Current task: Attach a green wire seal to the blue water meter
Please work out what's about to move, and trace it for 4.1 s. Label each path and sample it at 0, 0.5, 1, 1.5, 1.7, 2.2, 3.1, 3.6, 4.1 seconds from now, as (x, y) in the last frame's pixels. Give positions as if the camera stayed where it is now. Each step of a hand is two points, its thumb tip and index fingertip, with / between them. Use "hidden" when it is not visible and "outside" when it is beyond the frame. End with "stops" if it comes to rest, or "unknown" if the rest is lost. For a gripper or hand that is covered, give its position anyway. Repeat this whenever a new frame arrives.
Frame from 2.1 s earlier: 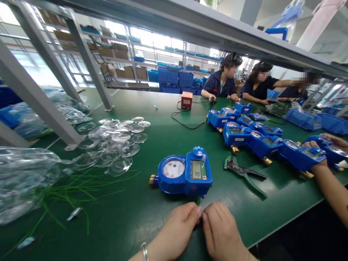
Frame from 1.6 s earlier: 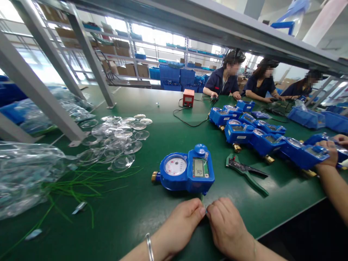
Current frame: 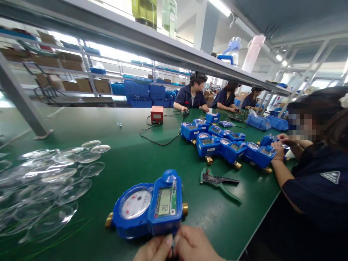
blue water meter: (149, 208) (151, 206) (152, 204) (153, 209) (152, 210) (152, 214) (154, 206) (155, 210) (147, 251)
green wire seal: (173, 244) (174, 241) (175, 238) (175, 248) (174, 247) (177, 245) (175, 244) (165, 256) outside

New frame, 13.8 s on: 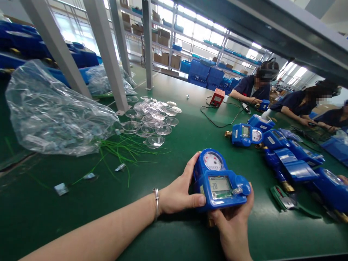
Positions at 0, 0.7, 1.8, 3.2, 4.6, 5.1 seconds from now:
blue water meter: (219, 184) (218, 180) (212, 154) stops
green wire seal: hidden hidden (109, 150) (257, 177) (240, 190) (234, 190)
left hand: (206, 202)/(198, 154) (201, 167)/(203, 151) (114, 142)/(108, 152) (222, 191)/(219, 184) (226, 195)/(231, 192) (224, 194)/(227, 191)
right hand: (216, 207)/(246, 187) (214, 201)/(247, 184) (208, 235)/(216, 213) (257, 180)/(260, 177) (244, 194)/(243, 192) (240, 192)/(236, 188)

